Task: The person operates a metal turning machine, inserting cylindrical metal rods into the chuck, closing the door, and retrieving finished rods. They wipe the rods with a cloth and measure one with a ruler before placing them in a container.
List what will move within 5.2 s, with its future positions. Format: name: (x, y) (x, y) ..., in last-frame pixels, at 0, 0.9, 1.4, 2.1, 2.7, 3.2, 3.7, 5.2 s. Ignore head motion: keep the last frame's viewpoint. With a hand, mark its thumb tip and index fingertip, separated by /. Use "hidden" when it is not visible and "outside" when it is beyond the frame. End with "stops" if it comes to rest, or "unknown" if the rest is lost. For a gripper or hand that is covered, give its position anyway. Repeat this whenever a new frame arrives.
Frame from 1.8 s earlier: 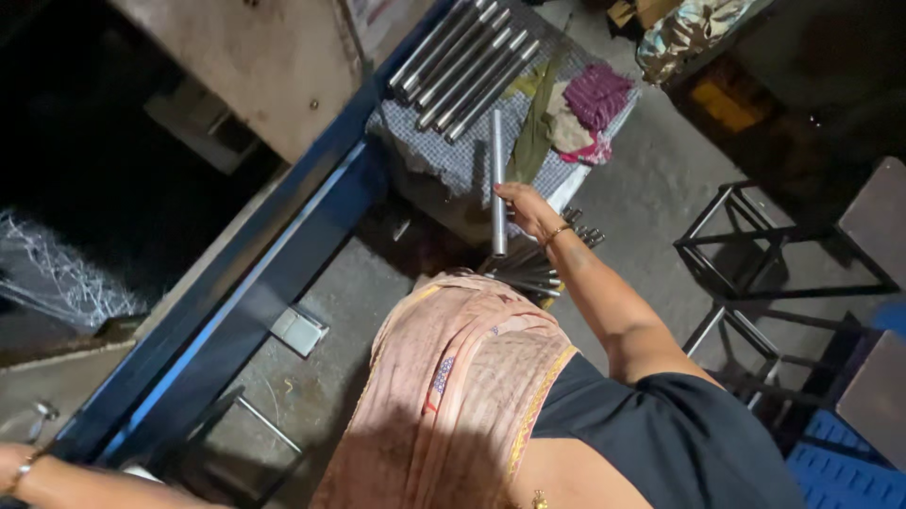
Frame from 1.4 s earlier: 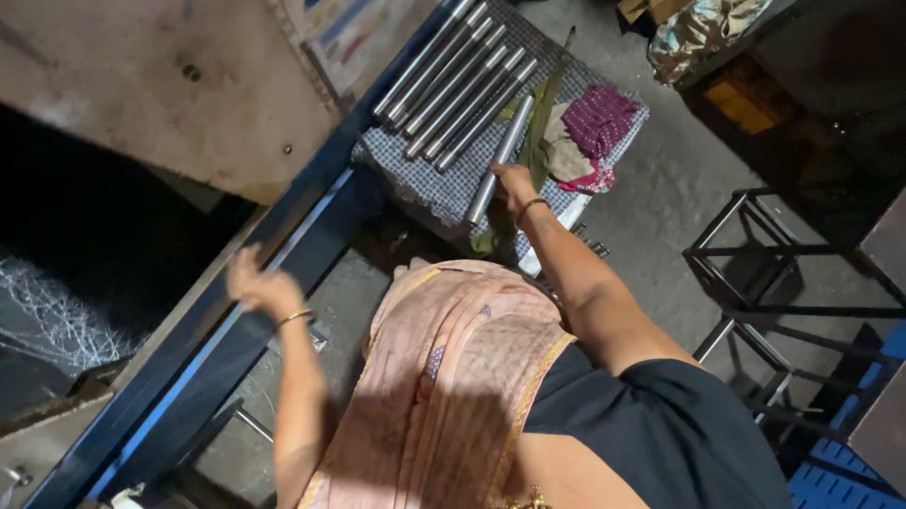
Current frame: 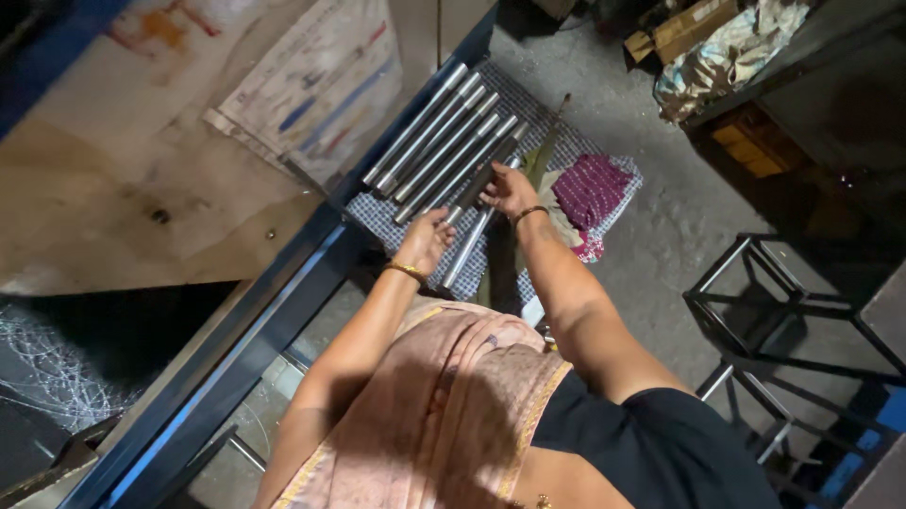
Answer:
dark metal rod with silver ends: (483, 177) (382, 238) (238, 342) outside outside outside outside outside
left hand: (445, 203)/(448, 209) (307, 308)/(317, 287) (210, 415)/(222, 393) outside outside outside outside outside
right hand: (482, 150)/(475, 155) (388, 245)/(386, 221) (239, 369)/(226, 335) outside outside outside outside outside

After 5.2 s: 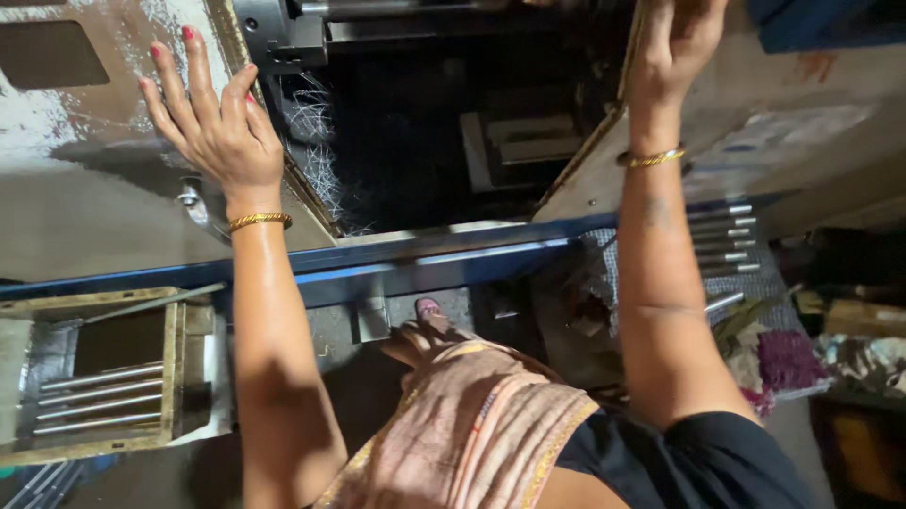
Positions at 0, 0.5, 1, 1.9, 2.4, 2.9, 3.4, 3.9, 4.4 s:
left hand: (245, 92)/(257, 73) (232, 97)/(240, 70) (234, 94)/(245, 82) (228, 101)/(238, 86) (228, 103)/(238, 80) stops

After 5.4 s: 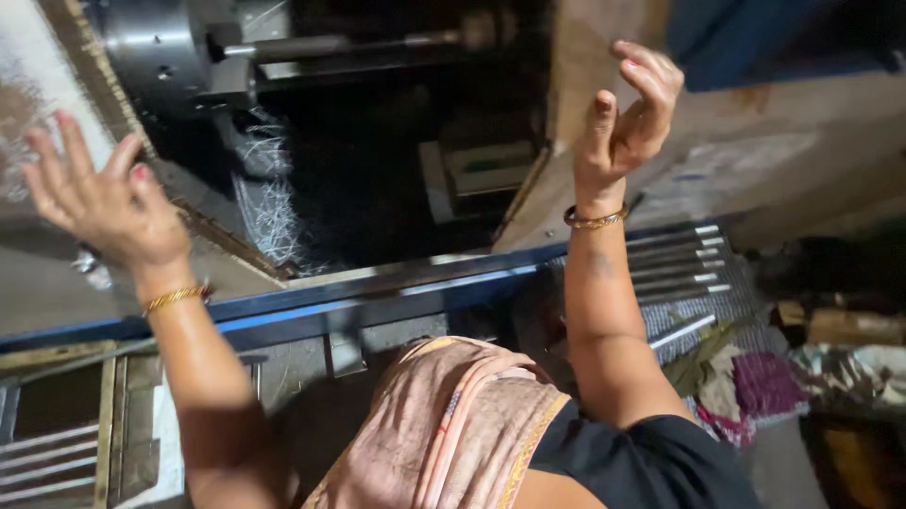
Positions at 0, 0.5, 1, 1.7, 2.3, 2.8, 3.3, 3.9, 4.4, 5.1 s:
sliding machine door with grid window: (50, 240) (82, 208) (102, 216) (139, 144) (289, 139) (298, 138) (393, 221) stops
beige and pink floral cloth: (719, 396) (719, 396) (719, 396) (719, 396) (719, 396) (719, 396) (719, 396) (719, 396) (719, 394) (772, 347)
left hand: (135, 169)/(139, 145) (108, 268)/(61, 257) (122, 261)/(96, 249) (332, 245)/(318, 239) (464, 228)/(453, 225) (469, 229)/(458, 216) (436, 327)/(449, 304) (471, 400)/(478, 389) (563, 378)/(568, 372) (605, 386)/(602, 373)
right hand: (611, 94)/(631, 70) (844, 42)/(872, 12) unknown

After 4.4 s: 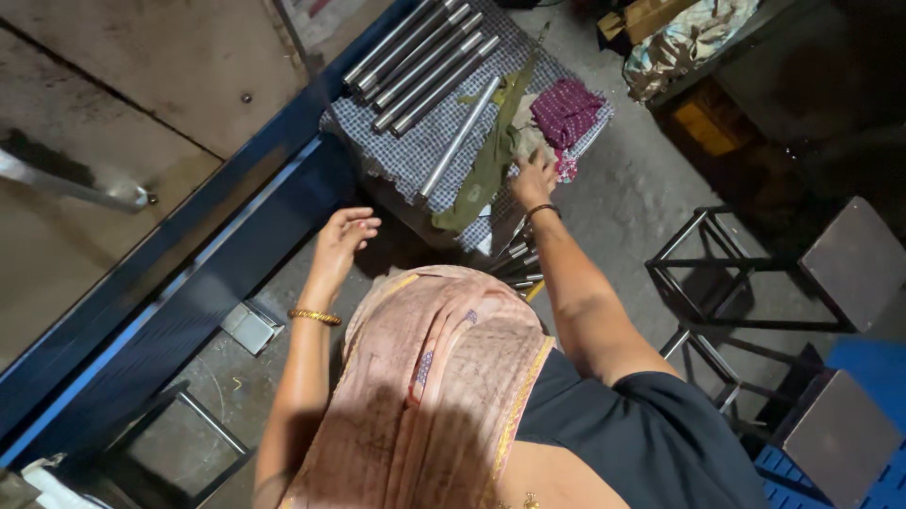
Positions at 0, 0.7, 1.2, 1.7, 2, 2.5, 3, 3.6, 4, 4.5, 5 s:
beige and pink floral cloth: (535, 141) (522, 64) (479, 95) (428, 112) (402, 138) (387, 39) (408, 167) (404, 158) (391, 187) (366, 220) (361, 202)
left hand: (362, 225)/(368, 215) (405, 206)/(403, 195) (463, 186)/(431, 148) (362, 179)/(353, 133) (309, 155)/(313, 112) (266, 133)/(260, 104) (294, 154)/(338, 137) (324, 191)/(295, 178) (402, 185)/(411, 171) (384, 185)/(371, 161) (379, 165)/(373, 145)
right hand: (505, 167)/(514, 141) outside (470, 31)/(462, 26) (479, 64)/(464, 20) (492, 68)/(472, 46) outside (473, 62)/(436, 90) (473, 41)/(468, 10) (383, 26)/outside (369, 165)/(349, 134) (361, 179)/(350, 165)

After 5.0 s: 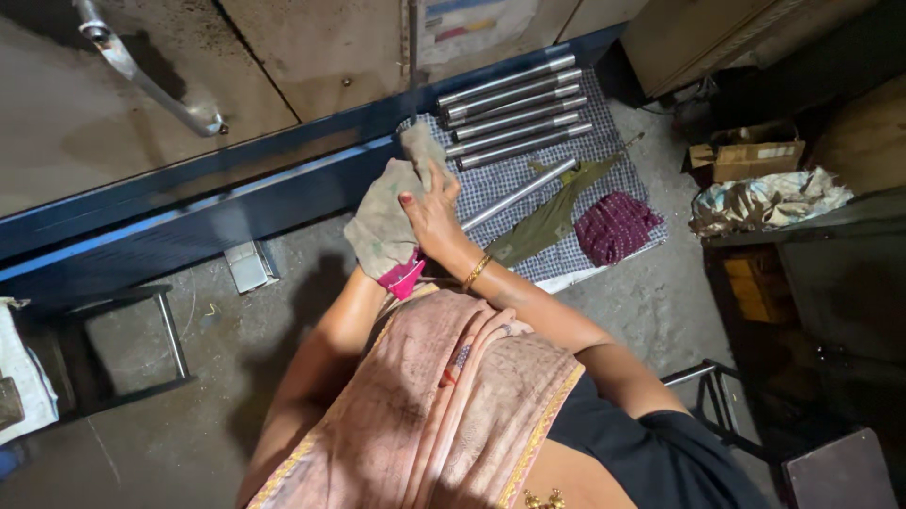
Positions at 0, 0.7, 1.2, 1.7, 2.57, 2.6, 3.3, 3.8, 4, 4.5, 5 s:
shiny silver metal rod: (518, 195) (524, 196) (542, 191) (504, 191) (260, 304) (256, 302) (253, 318) (247, 330) (228, 297) (194, 347) (226, 296)
beige and pink floral cloth: (392, 215) (384, 237) (379, 245) (353, 272) (230, 263) (215, 264) (150, 309) (117, 357) (189, 317) (280, 289) (347, 307)
left hand: (423, 192)/(427, 172) (400, 226)/(400, 209) (403, 237)/(401, 221) (382, 254)/(379, 241) (185, 237)/(190, 222) (170, 240)/(176, 225) (72, 277)/(83, 256) outside/(15, 308) (125, 291)/(139, 277) (255, 282)/(250, 257) (352, 293)/(329, 259)
right hand: (400, 198)/(398, 180) (467, 210)/(499, 216) (500, 199)/(499, 202) (495, 249)/(503, 245) (373, 330)/(371, 306) (377, 324)/(375, 301) (384, 319)/(386, 303) (389, 361)/(383, 336) (371, 333)/(374, 309) (374, 393)/(355, 366) (369, 330)/(348, 301)

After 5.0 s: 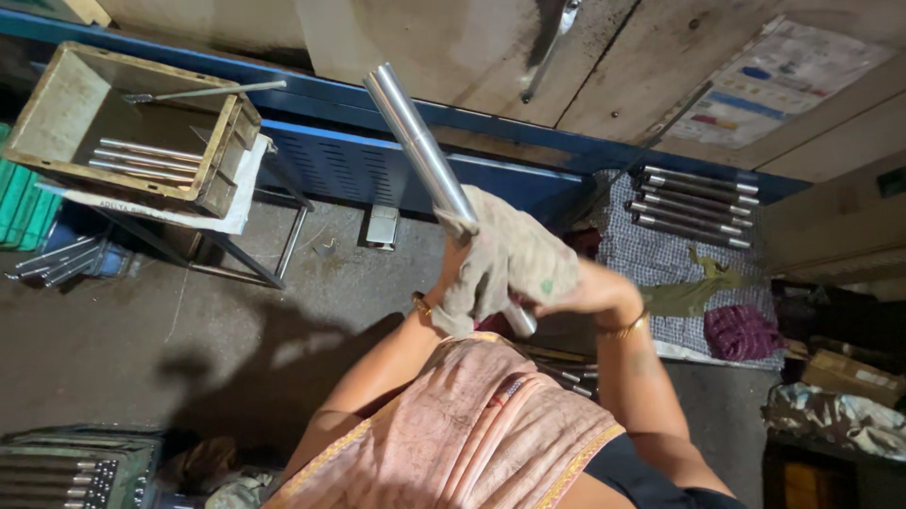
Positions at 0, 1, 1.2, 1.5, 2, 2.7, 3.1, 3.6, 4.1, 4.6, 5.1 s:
shiny silver metal rod: (450, 198) (452, 248) (477, 245) (423, 240) (411, 252) (453, 250) (399, 250) (422, 233) (549, 204) (591, 167) (421, 186)
beige and pink floral cloth: (503, 264) (475, 262) (457, 232) (483, 263) (492, 312) (432, 242) (483, 296) (477, 295) (563, 189) (478, 237) (502, 248)
left hand: (506, 259)/(499, 228) (367, 154)/(383, 187) (392, 171)/(395, 198) (307, 168)/(318, 201) (300, 169)/(305, 197) (343, 179)/(350, 201) (285, 184)/(294, 212) (272, 212)/(293, 231) (379, 216)/(437, 197) (401, 217)/(441, 182) (448, 238)/(443, 190)
right hand: (525, 282)/(514, 256) (470, 287)/(474, 244) (449, 247)/(455, 220) (480, 269)/(490, 243) (483, 320)/(467, 280) (446, 250)/(450, 231) (482, 309)/(476, 266) (513, 287)/(485, 263) (616, 176)/(577, 147) (486, 243)/(500, 215) (478, 254)/(490, 231)

